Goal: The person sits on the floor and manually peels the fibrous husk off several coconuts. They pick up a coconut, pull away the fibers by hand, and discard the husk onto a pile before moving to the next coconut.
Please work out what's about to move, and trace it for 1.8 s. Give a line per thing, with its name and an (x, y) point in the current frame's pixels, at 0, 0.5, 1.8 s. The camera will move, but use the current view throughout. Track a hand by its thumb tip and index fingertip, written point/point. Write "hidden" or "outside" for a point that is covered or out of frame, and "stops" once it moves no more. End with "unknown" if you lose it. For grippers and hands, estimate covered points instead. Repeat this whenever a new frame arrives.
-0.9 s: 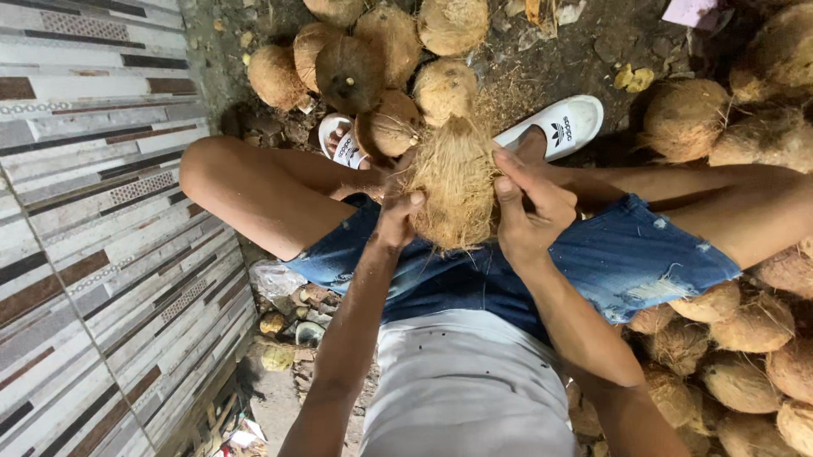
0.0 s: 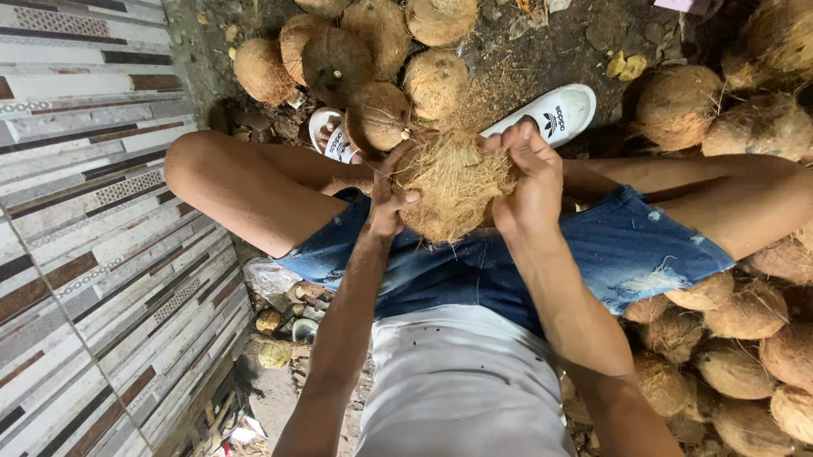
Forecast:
fibrous light brown coconut: (448, 185) (449, 183) (424, 164)
left hand: (416, 204)/(406, 146) (410, 187)/(402, 151) (406, 181)/(400, 150)
right hand: (530, 131)/(510, 151) (533, 148)/(512, 143) (446, 140)/(442, 133)

